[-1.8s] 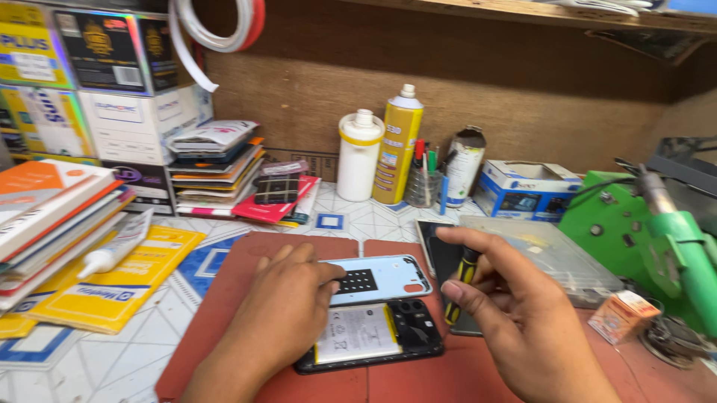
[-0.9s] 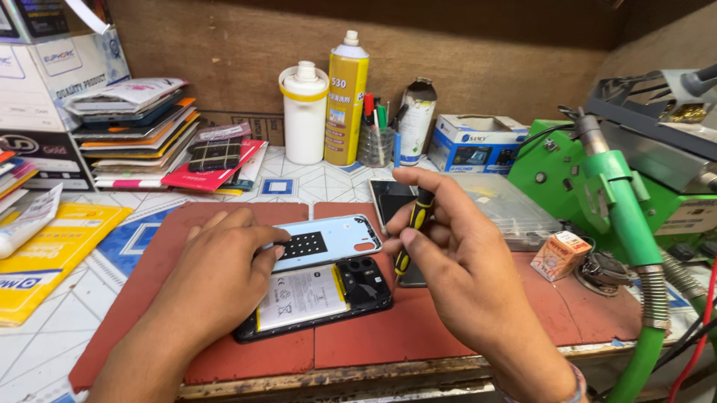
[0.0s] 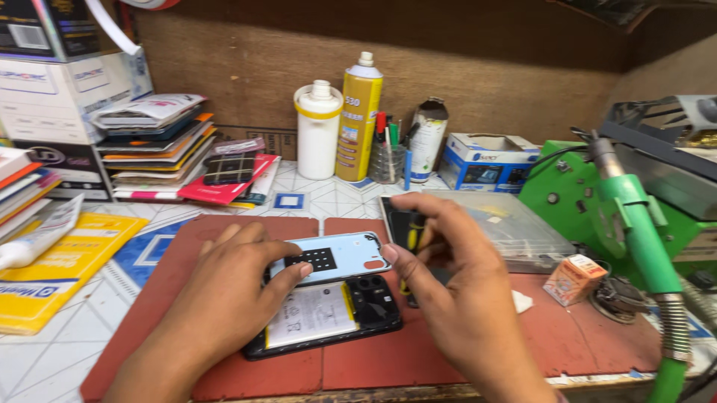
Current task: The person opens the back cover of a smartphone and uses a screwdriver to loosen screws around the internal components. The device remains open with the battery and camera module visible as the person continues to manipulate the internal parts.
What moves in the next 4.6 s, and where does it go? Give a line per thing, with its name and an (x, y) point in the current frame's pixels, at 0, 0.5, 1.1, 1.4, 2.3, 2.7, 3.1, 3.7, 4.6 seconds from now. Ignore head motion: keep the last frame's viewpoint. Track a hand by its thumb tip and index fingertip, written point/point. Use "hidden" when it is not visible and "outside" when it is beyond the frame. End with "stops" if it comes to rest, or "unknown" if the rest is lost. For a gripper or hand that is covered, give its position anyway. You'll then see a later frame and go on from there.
yellow and black screwdriver: (411, 249) (407, 254) (418, 251) (412, 255) (415, 260) (420, 255) (428, 245) (395, 257) (416, 254)
left hand: (305, 272)/(294, 259) (317, 283)/(303, 262) (319, 276)/(302, 254) (317, 275)/(301, 260) (321, 253)/(316, 248) (384, 329)/(373, 311) (295, 257)/(305, 245) (282, 272)/(282, 266) (351, 295)/(365, 280)
right hand: (392, 252)/(398, 202) (394, 253)/(389, 197) (408, 254)/(408, 205) (407, 254)/(404, 198) (410, 259)/(412, 202) (419, 239)/(439, 178) (437, 231)/(465, 179) (395, 247)/(419, 190) (420, 237)/(452, 188)

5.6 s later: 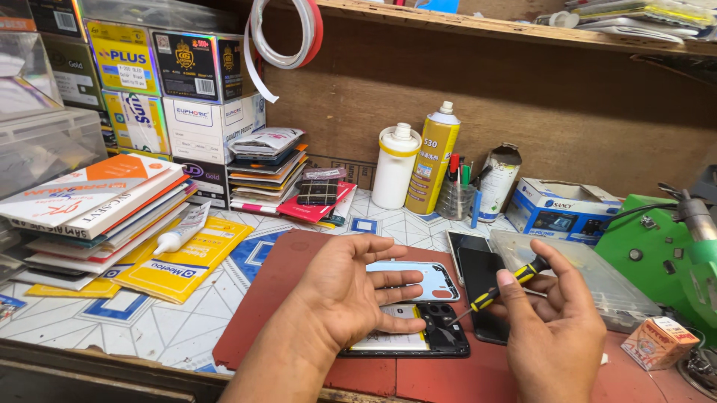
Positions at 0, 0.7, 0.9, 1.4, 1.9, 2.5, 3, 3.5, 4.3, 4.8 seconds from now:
yellow and black screwdriver: (497, 291) (470, 284) (477, 284) (486, 284) (491, 283) (491, 303) (499, 324) stops
left hand: (384, 240)/(404, 250) (381, 241)/(409, 254) (377, 242)/(404, 254) stops
right hand: (504, 274)/(532, 242) (470, 276)/(492, 231) (479, 270)/(506, 228) (491, 270)/(517, 233) (496, 269)/(526, 236) (496, 291)/(531, 288) (509, 324)/(526, 333) (513, 334)/(530, 337) (509, 331)/(522, 322) (502, 331)/(510, 320)

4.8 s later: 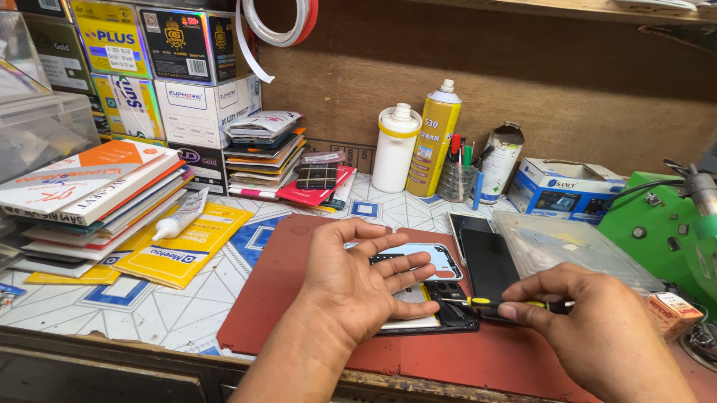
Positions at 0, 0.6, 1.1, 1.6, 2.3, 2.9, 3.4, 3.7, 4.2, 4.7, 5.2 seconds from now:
yellow and black screwdriver: (502, 303) (502, 305) (507, 283) (514, 265) (491, 259) (405, 267) (371, 272) (376, 266) (369, 271) (362, 268) (364, 258)
black plastic motherboard cover: (454, 305) (453, 299) (455, 295) (444, 273) (409, 257) (391, 257) hidden hidden hidden hidden hidden
left hand: (373, 226)/(406, 236) (398, 234)/(412, 235) (454, 319)/(455, 242) (435, 277)/(442, 240) (391, 254)/(405, 244) (359, 286)/(364, 270) (346, 279)/(358, 272) (346, 276)/(354, 271) (353, 272)/(357, 272) stops
right hand: (506, 313)/(513, 302) (518, 322)/(528, 313) (523, 300)/(533, 296) (533, 283)/(537, 280) (509, 277)/(516, 271) (409, 256)/(435, 207) (367, 259)/(385, 208) (370, 257)/(387, 206) (363, 266)/(369, 210) (347, 264)/(373, 219) (336, 266)/(344, 211)

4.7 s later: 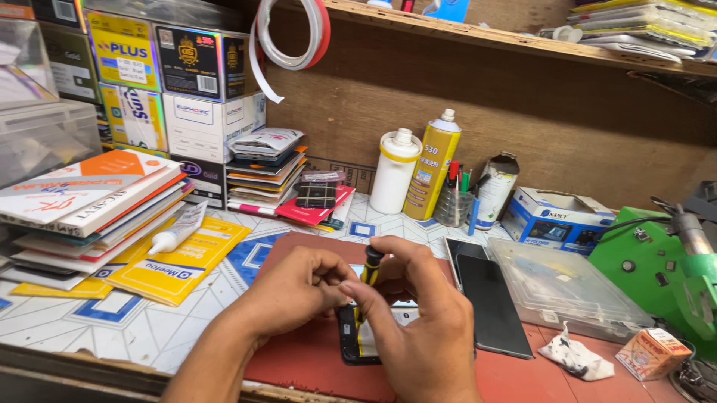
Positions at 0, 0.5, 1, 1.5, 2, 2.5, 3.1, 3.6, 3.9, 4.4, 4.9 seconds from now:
yellow and black screwdriver: (365, 290) (368, 281) (379, 284) (368, 286) (367, 290) (372, 286) (383, 286) (380, 286) (374, 283) (378, 284) (380, 287)
left hand: (352, 295)/(355, 295) (351, 293)/(356, 296) (357, 282)/(350, 295) (356, 280)/(348, 296) (353, 291)/(350, 295) (359, 306)/(363, 301) (345, 345)/(358, 330) (345, 341)/(355, 330) stops
right hand: (351, 285)/(378, 243) (341, 287)/(351, 234) (362, 281)/(375, 227) (357, 294)/(359, 232) (360, 297)/(362, 244) (366, 289)/(375, 231) (375, 290)/(385, 225) (368, 286)/(379, 231) (362, 288)/(374, 232) (373, 291)/(382, 235) (368, 292)/(388, 222)

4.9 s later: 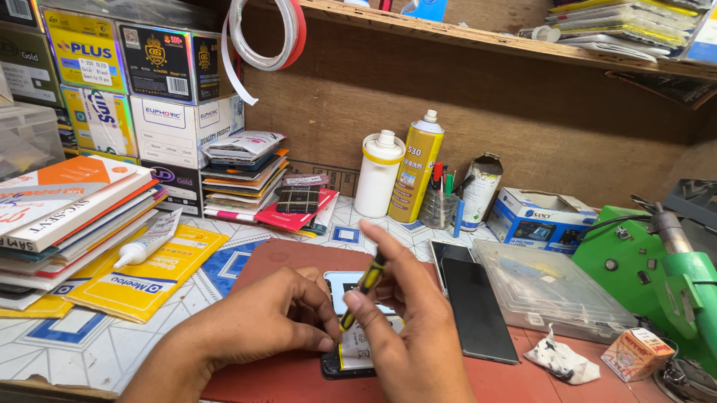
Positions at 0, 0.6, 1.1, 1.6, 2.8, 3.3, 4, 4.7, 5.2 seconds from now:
yellow and black screwdriver: (358, 296) (363, 295) (361, 290) (371, 288) (376, 292) (353, 307) (350, 312) (350, 309) (355, 305)
opened black smartphone with exposed battery: (383, 346) (383, 346) (382, 344) (383, 346) (385, 360) stops
left hand: (326, 351)/(331, 343) (321, 353)/(334, 337) (322, 335)/(333, 321) (319, 329)/(332, 318) (325, 386)/(353, 308) (334, 359)/(348, 319) (335, 358)/(347, 319) (332, 356)/(342, 325) (327, 337)/(346, 314)
right hand: (346, 301)/(365, 228) (358, 300)/(379, 224) (353, 291)/(380, 228) (360, 287)/(388, 222) (362, 293)/(390, 230) (340, 313)/(360, 247) (342, 318)/(349, 252) (334, 309)/(342, 252) (349, 304)/(349, 245)

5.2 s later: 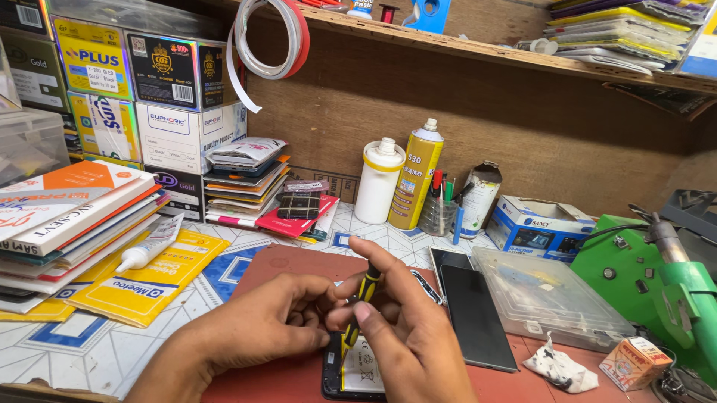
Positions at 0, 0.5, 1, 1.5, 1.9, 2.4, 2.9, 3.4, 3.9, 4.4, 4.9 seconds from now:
yellow and black screwdriver: (357, 310) (354, 313) (363, 311) (353, 310) (359, 308) (361, 310) (367, 307) (379, 302) (397, 293) (399, 294) (405, 292)
left hand: (328, 342)/(348, 319) (319, 349)/(334, 339) (324, 356)/(334, 344) (323, 362)/(334, 347) (317, 360)/(335, 342) (337, 347)/(348, 324) (332, 364)/(343, 346) (324, 366)/(343, 345) (319, 333)/(333, 326) (320, 349)/(330, 333) (322, 276)/(317, 293)
right hand: (351, 310)/(352, 250) (344, 319)/(355, 249) (356, 315)/(359, 255) (341, 322)/(357, 248) (350, 320)/(362, 253) (355, 314)/(364, 251) (364, 308)/(378, 228) (377, 299)/(389, 241) (392, 292)/(408, 242) (397, 286)/(415, 242) (405, 286)/(420, 239)

